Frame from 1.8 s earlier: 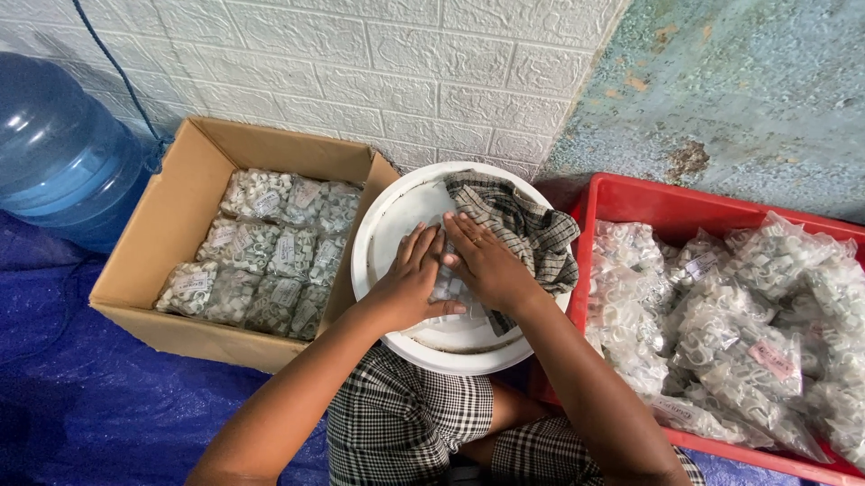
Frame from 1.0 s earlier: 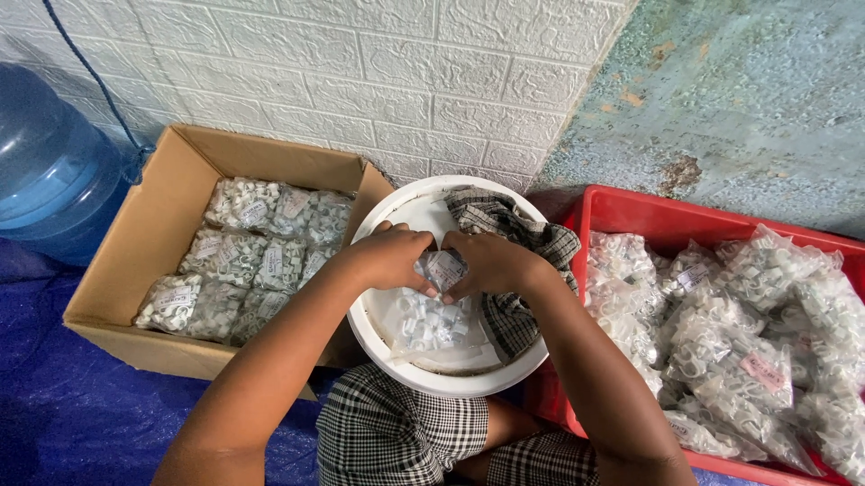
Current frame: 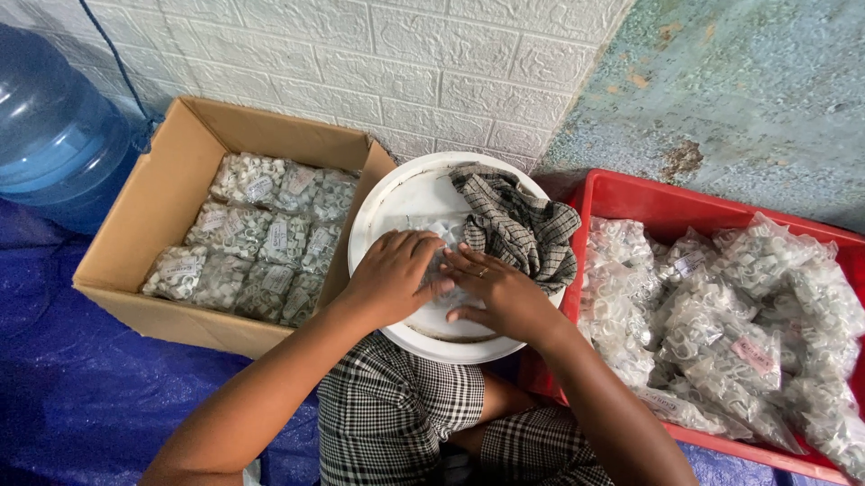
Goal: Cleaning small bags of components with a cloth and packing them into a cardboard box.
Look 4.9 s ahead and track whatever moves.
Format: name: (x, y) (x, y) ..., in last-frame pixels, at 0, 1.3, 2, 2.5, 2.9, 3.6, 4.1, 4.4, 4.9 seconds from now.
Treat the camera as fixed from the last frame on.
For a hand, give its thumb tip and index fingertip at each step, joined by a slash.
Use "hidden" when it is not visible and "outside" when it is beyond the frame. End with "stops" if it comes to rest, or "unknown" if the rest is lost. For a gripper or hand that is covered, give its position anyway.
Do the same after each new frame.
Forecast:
small clear bag of white components: (439, 257) (436, 264) (434, 266) (422, 287) (419, 293) hidden hidden hidden (433, 257)
black and white plaid cloth: (516, 227) (474, 216) (481, 212) (485, 238) (490, 244) (489, 232) (485, 222) (484, 225) (503, 239)
left hand: (450, 288)/(440, 244) (445, 284)/(437, 213) (441, 286)/(428, 213) (447, 289)/(440, 218) (447, 269)/(445, 218) (452, 295)/(432, 220) (449, 281)/(446, 231) (449, 279)/(451, 230) (453, 285)/(434, 214)
right hand: (446, 311)/(446, 261) (433, 218)/(427, 215) (443, 208)/(439, 201) (450, 302)/(430, 306) (456, 308)/(425, 313) (435, 260)/(429, 251) (437, 236)/(435, 243) (435, 228)/(413, 220) (442, 217)/(445, 186)

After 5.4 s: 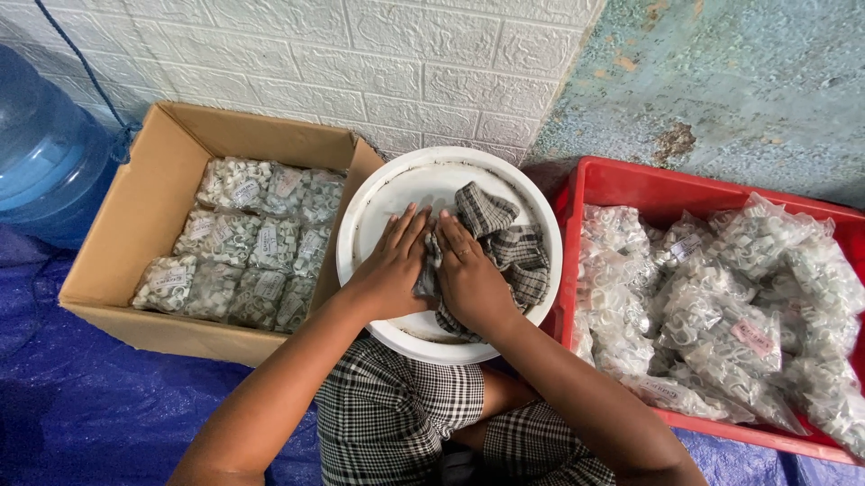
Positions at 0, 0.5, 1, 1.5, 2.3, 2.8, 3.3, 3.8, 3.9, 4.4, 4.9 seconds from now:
small clear bag of white components: (427, 273) (429, 274) (429, 272) (432, 268) (415, 289) (415, 296) (430, 281) (445, 266) (436, 268) (435, 276) (427, 273)
black and white plaid cloth: (497, 254) (495, 260) (493, 260) (497, 270) (485, 269) (482, 271) (478, 242) (512, 254) (507, 255) stops
left hand: (441, 299)/(431, 225) (437, 302)/(430, 234) (426, 298)/(431, 236) (442, 304)/(436, 224) (411, 244)/(441, 218) (425, 261)/(444, 218) (445, 283)/(448, 248) (446, 260)/(445, 231) (433, 243)/(427, 215) (420, 249)/(408, 210) (405, 224)/(408, 212)
right hand: (443, 257)/(435, 222) (442, 256)/(439, 219) (440, 244)/(443, 213) (457, 280)/(443, 256) (431, 297)/(412, 298) (439, 294)/(415, 301) (444, 205)/(432, 197) (482, 228)/(476, 221) (478, 221)/(469, 209) (455, 246)/(445, 232) (459, 247)/(448, 229)

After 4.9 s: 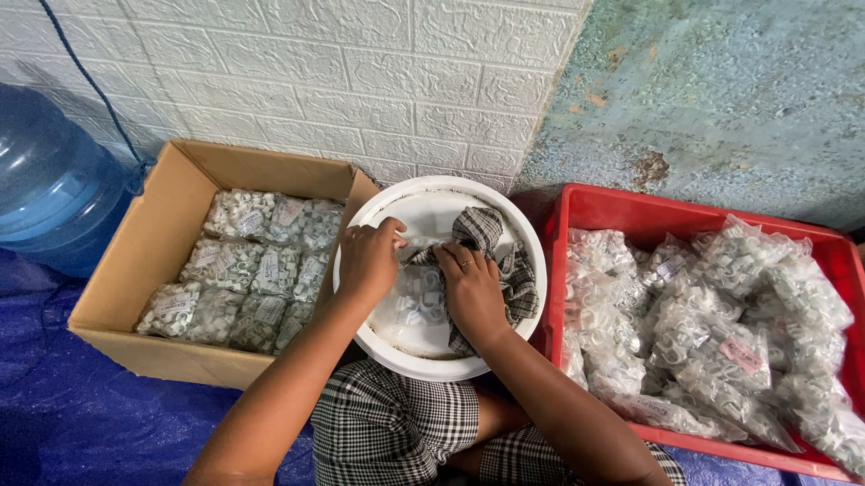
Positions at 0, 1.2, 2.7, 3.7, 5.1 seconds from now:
black and white plaid cloth: (487, 273) (493, 270) (490, 271) (463, 244) (505, 250)
left hand: (398, 246)/(400, 235) (386, 235)/(416, 219) (387, 233)/(402, 207) (448, 313)/(413, 246) (423, 295)/(412, 244)
right hand: (447, 265)/(438, 249) (454, 270)/(437, 248) (445, 269)/(413, 254) (408, 229)/(408, 234) (420, 282)/(418, 239)

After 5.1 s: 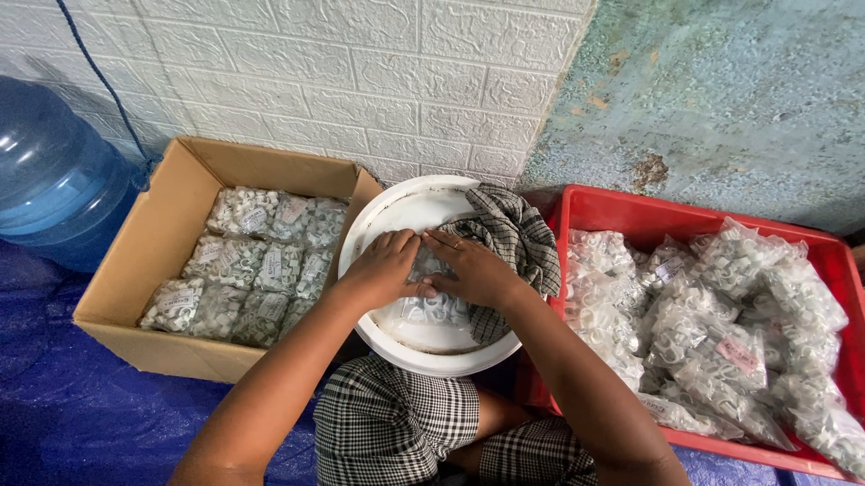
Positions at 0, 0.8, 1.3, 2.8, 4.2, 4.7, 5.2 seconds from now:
small clear bag of white components: (432, 286) (436, 230) (428, 274) (424, 274) (421, 273) (430, 261) (422, 272)
black and white plaid cloth: (511, 248) (511, 248) (511, 248) (480, 252) (472, 258) stops
left hand: (428, 292)/(417, 243) (420, 236)/(422, 211) (418, 298)/(422, 271) (440, 305)/(415, 246) (444, 329)/(423, 239) (440, 322)/(423, 241) (438, 314)/(417, 236)
right hand: (425, 280)/(423, 237) (440, 238)/(445, 207) (444, 297)/(426, 263) (427, 251)/(427, 228) (404, 286)/(407, 245) (406, 309)/(412, 273) (410, 285)/(418, 250)

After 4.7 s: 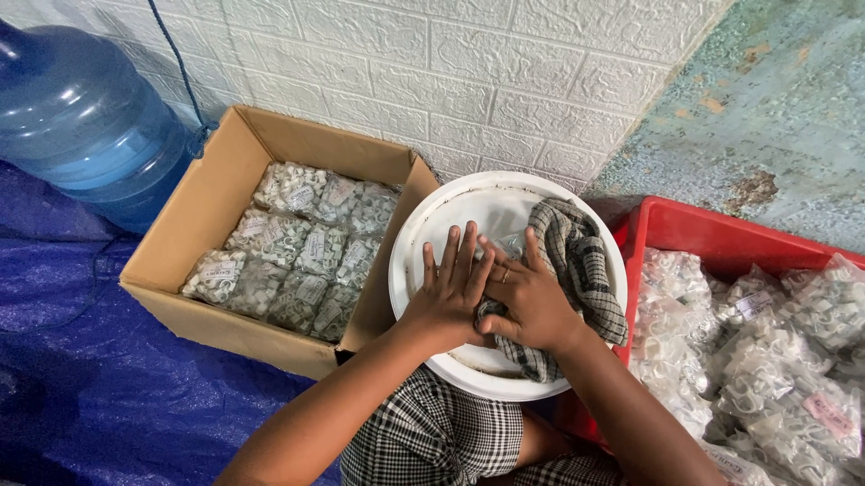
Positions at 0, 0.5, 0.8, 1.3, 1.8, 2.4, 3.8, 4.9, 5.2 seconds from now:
small clear bag of white components: (495, 270) (486, 282) (490, 274) (487, 285) (486, 288) (493, 279) (490, 292) (493, 274) (489, 285)
black and white plaid cloth: (557, 283) (562, 281) (562, 293) (564, 305) (568, 310) (575, 307) (578, 335) (586, 310) (590, 303)
left hand: (497, 339)/(491, 248) (496, 330)/(487, 243) (490, 331)/(484, 240) (489, 335)/(485, 239) (493, 335)/(487, 240) (490, 337)/(488, 242) (481, 332)/(481, 241) (482, 329)/(476, 236) (473, 312)/(476, 236)
right hand: (468, 325)/(472, 282) (474, 297)/(483, 256) (472, 302)/(475, 271) (482, 293)/(484, 270) (482, 306)/(476, 283) (485, 307)/(476, 286) (492, 319)/(477, 300) (510, 284)/(506, 251) (503, 300)/(491, 266)

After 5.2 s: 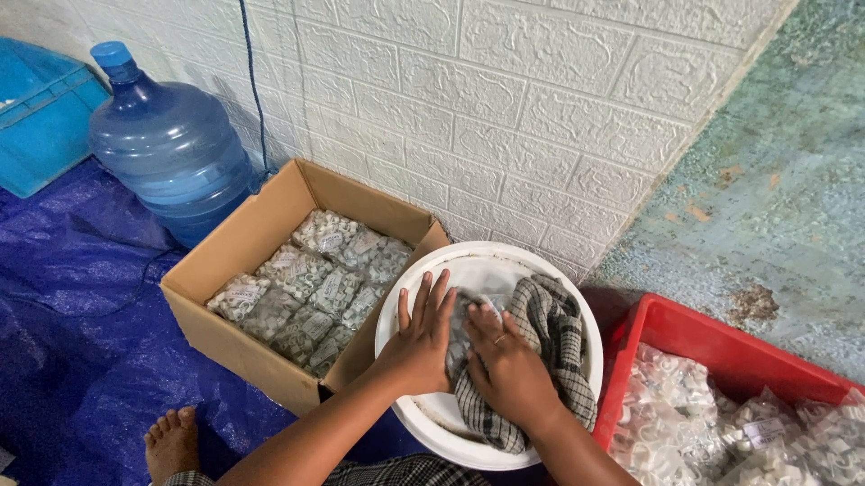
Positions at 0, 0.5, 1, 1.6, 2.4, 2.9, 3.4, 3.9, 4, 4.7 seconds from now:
small clear bag of white components: (462, 335) (465, 328) (464, 324) (464, 315) (460, 320) (451, 309) hidden hidden hidden (451, 336)
black and white plaid cloth: (532, 356) (531, 354) (532, 338) (528, 327) (510, 335) (515, 326) (510, 327) (512, 333) (503, 341) (510, 344)
left hand: (445, 360)/(455, 286) (444, 357)/(456, 284) (462, 373)/(454, 281) (454, 361)/(455, 279) (421, 341)/(450, 284) (421, 344)/(452, 283) (417, 337)/(449, 276) (431, 345)/(455, 282) (424, 349)/(458, 289) (426, 360)/(459, 286)
right hand: (470, 351)/(465, 316) (466, 355)/(456, 323) (477, 335)/(474, 300) (473, 324)/(469, 297) (445, 355)/(449, 302) (461, 308)/(473, 272) (455, 306)/(463, 280) (462, 320)/(477, 287) (456, 339)/(457, 299) (470, 334)/(482, 291)

